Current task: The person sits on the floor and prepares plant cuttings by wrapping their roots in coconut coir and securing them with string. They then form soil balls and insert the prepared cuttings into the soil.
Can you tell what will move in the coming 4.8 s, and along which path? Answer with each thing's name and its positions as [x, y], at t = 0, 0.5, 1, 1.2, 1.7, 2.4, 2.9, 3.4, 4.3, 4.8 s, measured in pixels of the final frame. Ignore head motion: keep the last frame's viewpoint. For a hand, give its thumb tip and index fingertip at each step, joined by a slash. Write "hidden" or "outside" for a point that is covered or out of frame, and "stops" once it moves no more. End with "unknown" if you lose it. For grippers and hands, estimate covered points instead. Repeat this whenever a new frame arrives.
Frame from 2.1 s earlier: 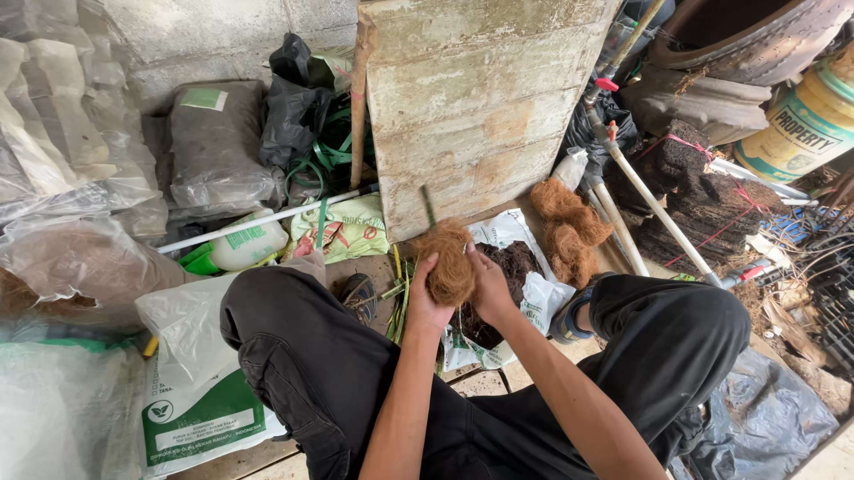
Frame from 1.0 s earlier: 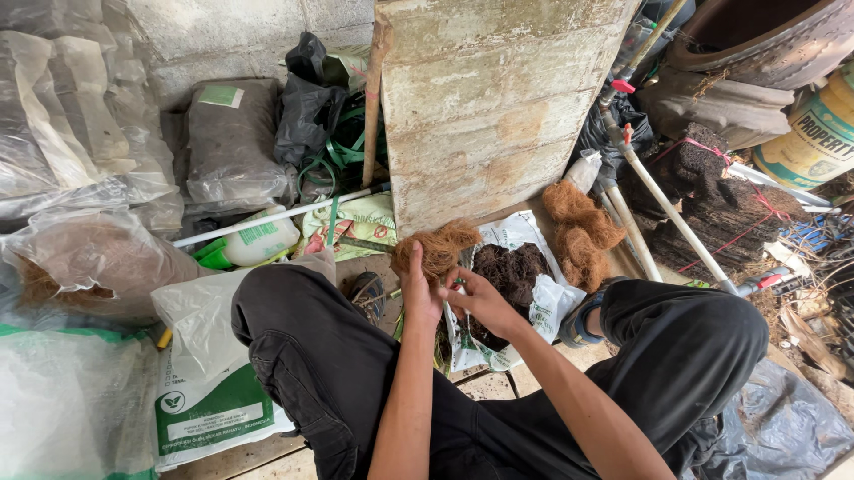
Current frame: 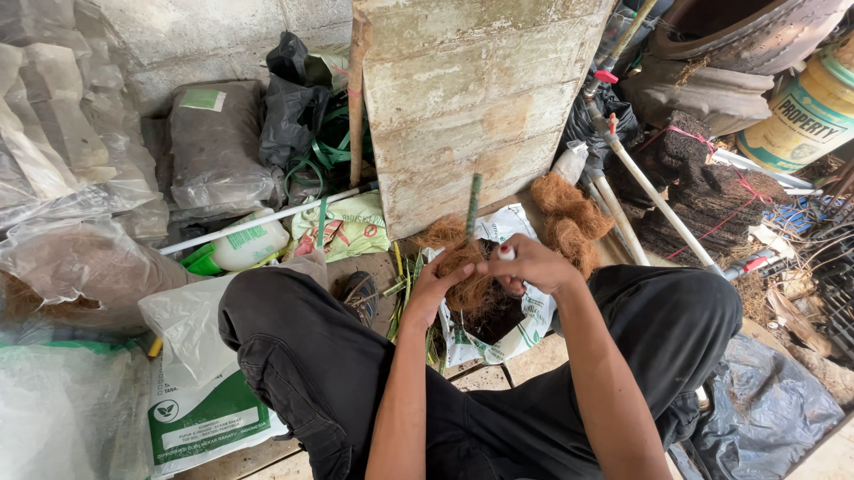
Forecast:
coir-wrapped ball with green stem cutting: [466, 277] [455, 278] [436, 264] [422, 258] [429, 249] [452, 266] [475, 292] [465, 286] [430, 255] [436, 261]
small spool of white string: [506, 253] [492, 256] [481, 259] [462, 284] [468, 283] [477, 282] [525, 236] [521, 240] [452, 296] [464, 299]
left hand: [472, 268]/[460, 247] [436, 257]/[472, 257] [414, 252]/[433, 242] [397, 249]/[416, 235] [411, 245]/[413, 231] [466, 270]/[452, 239] [470, 279]/[479, 265] [455, 279]/[482, 264] [407, 247]/[419, 240] [428, 249]/[412, 246]
right hand: [483, 270]/[504, 281] [516, 219]/[539, 239] [466, 247]/[466, 270] [447, 270]/[457, 278] [443, 300]/[449, 301] [456, 296]/[475, 305] [506, 242]/[521, 249] [503, 254]/[516, 248] [444, 300]/[454, 300] [448, 313]/[467, 311]

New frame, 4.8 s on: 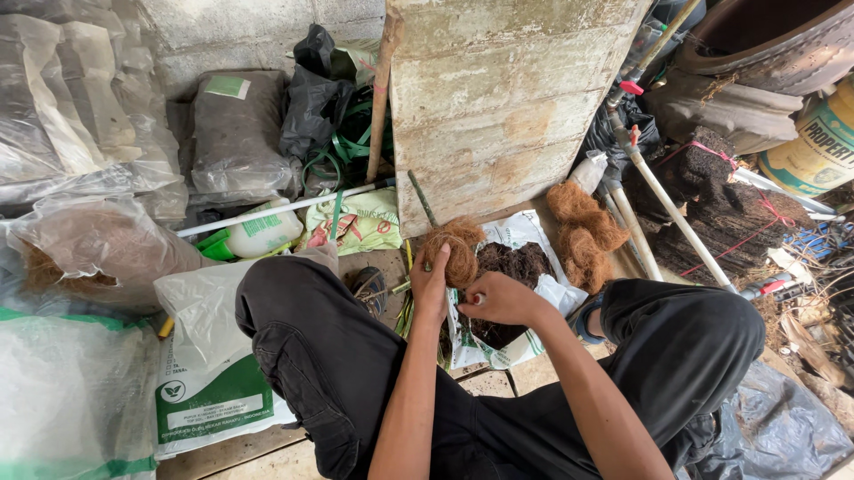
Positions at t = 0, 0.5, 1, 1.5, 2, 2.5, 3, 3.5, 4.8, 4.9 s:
coir-wrapped ball with green stem cutting: [451, 259] [474, 273] [488, 288] [482, 284] [451, 260] [445, 259] [475, 275] [489, 294] [485, 282] [477, 277]
small spool of white string: [478, 299] [511, 266] [527, 252] [543, 238] [497, 261] [466, 310] [510, 258] [531, 250] hidden hidden
left hand: [445, 247]/[427, 243] [481, 267]/[469, 250] [491, 278]/[497, 258] [478, 271]/[494, 262] [431, 246]/[453, 236] [438, 244]/[421, 242] [486, 264]/[471, 247] [498, 273]/[494, 267] [477, 272]/[492, 255] [467, 264]/[478, 249]
right hand: [461, 311]/[480, 311] [486, 271]/[502, 288] [528, 231]/[541, 249] [516, 245]/[539, 246] [477, 267]/[486, 272] [463, 320]/[472, 316] [488, 261]/[489, 271] [520, 226]/[523, 241] [502, 241]/[499, 248] [496, 247]/[488, 251]

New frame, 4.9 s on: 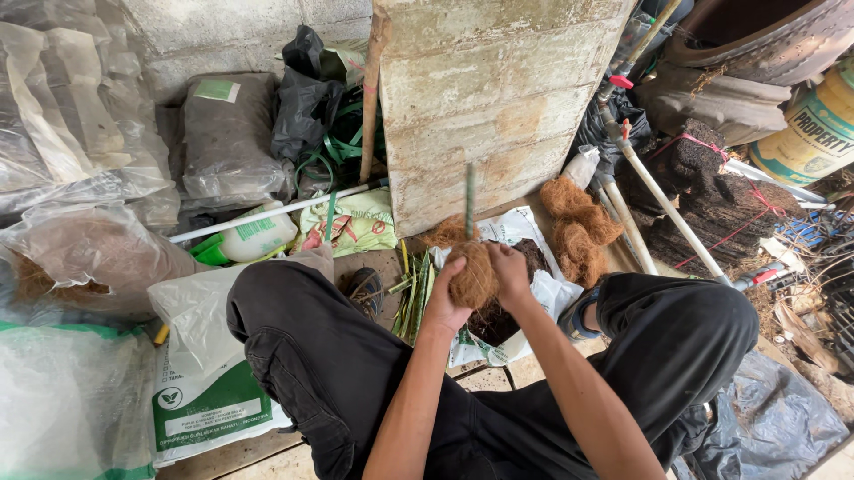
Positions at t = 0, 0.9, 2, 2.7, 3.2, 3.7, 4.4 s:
coir-wrapped ball with green stem cutting: [471, 275] [436, 262] [479, 284] [480, 284] [458, 266] [434, 259] [432, 257]
small spool of white string: hidden [465, 295] [511, 245] hidden hidden [473, 272] [466, 287]
left hand: [461, 262]/[472, 247] [426, 249]/[413, 249] [487, 274]/[482, 257] [472, 271]/[498, 265] [437, 251]/[455, 247] [410, 251]/[426, 237] [408, 251]/[422, 246]
right hand: [490, 244]/[482, 249] [451, 312]/[461, 321] [494, 243]/[511, 261] [515, 219]/[521, 235] [495, 230]/[490, 249] [468, 255]/[469, 260] [448, 304]/[467, 303]

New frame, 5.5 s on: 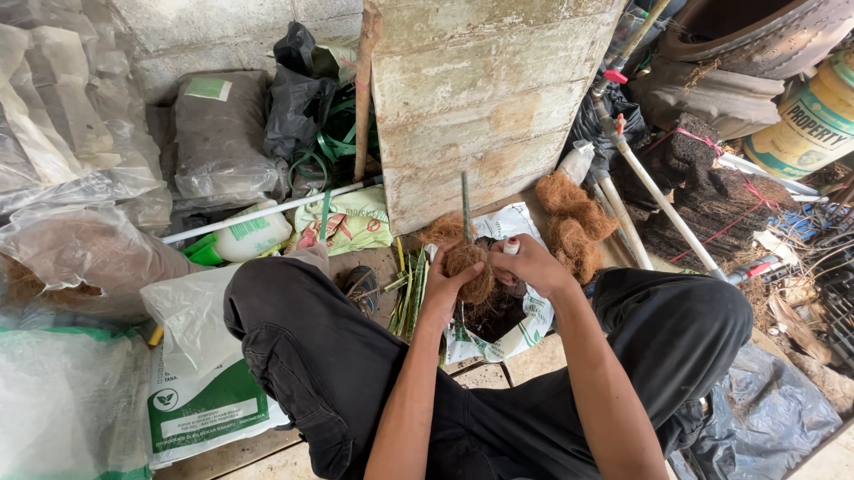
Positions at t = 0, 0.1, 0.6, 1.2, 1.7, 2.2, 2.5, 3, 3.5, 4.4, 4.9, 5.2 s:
coir-wrapped ball with green stem cutting: [468, 272] [473, 273] [477, 286] [473, 281] [432, 259] [436, 255] [452, 261] [481, 280] [479, 287] [435, 259] [447, 259] [454, 262]
small spool of white string: [511, 247] [514, 242] hidden hidden [474, 260] hidden hidden hidden hidden [478, 273] [462, 295] [476, 286]
left hand: [481, 267]/[464, 240] [482, 268]/[469, 243] [468, 274]/[484, 257] [461, 262]/[487, 254] [410, 256]/[435, 246] [414, 249]/[432, 236] [446, 257]/[430, 243] [476, 274]/[472, 250] [463, 265]/[481, 261] [411, 251]/[428, 240] [424, 248]/[432, 242] [445, 247]/[425, 241]
right hand: [488, 260]/[495, 269] [489, 252]/[498, 262] [501, 226]/[513, 241] [511, 216]/[507, 234] [459, 253]/[468, 275] [435, 319]/[454, 328] [448, 302]/[476, 311] [481, 271]/[488, 283] [503, 233]/[512, 242] [464, 260]/[470, 272] [456, 309]/[466, 314] [464, 300]/[475, 306]

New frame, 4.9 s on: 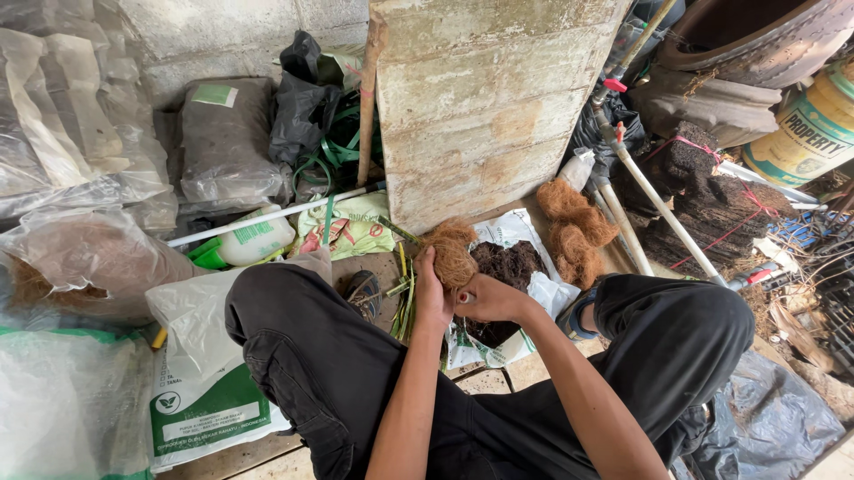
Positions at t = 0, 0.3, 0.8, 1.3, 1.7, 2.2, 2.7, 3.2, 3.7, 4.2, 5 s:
coir-wrapped ball with green stem cutting: [450, 261] [457, 264] [482, 283] [484, 294] [478, 287] [451, 267] [453, 261] [471, 270] [489, 283] [480, 286] [434, 261]
small spool of white string: [464, 297] [478, 289] hidden hidden hidden [498, 263] [474, 293] [496, 270] hidden hidden [475, 276]
left hand: [428, 250]/[435, 244] [448, 249]/[428, 243] [482, 270]/[479, 255] [483, 271]/[487, 264] [471, 267]/[491, 262] [429, 254]/[444, 246] [432, 248]/[435, 241] [474, 257]/[464, 245] [491, 269]/[490, 254] [473, 273]/[491, 258] [409, 255]/[433, 243]
right hand: [458, 311]/[468, 316] [466, 302]/[477, 309] [486, 247]/[496, 264] [505, 227]/[521, 249] [506, 225]/[519, 255] [474, 278]/[480, 280] [466, 307]/[480, 303] [476, 284]/[490, 294] [499, 244]/[512, 253] [497, 244]/[508, 254] [472, 257]/[481, 277]

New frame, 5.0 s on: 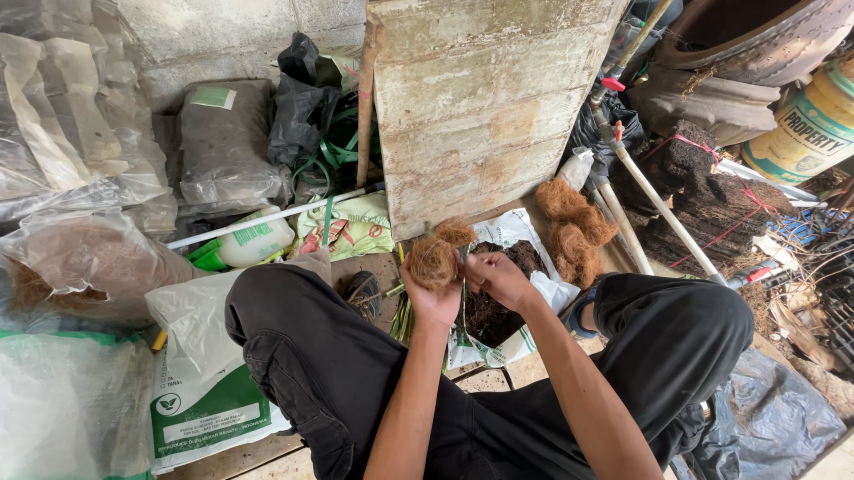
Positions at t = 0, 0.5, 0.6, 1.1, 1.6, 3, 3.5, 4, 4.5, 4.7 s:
coir-wrapped ball with green stem cutting: [432, 263] [448, 263] [450, 264] [472, 275] [483, 284] [428, 264] [445, 256] [447, 256] stops
small spool of white string: [474, 277] [468, 292] [467, 291] [500, 254] hidden hidden hidden [472, 281] [488, 277] [487, 276]
left hand: [408, 257]/[432, 244] [444, 255]/[423, 248] [450, 259]/[426, 249] [481, 278]/[468, 251] [477, 272]/[482, 258] [403, 261]/[425, 250] [426, 252]/[424, 249] [448, 255]/[424, 250] [458, 259]/[439, 251] [449, 254]/[430, 250]
right hand: [470, 258]/[479, 278] [452, 310]/[467, 318] [452, 308]/[470, 316] [479, 264]/[483, 276] [504, 235]/[519, 249] [460, 275]/[467, 287] [455, 287]/[462, 289] [456, 284]/[466, 282] [470, 289]/[475, 285] [468, 285]/[473, 282]

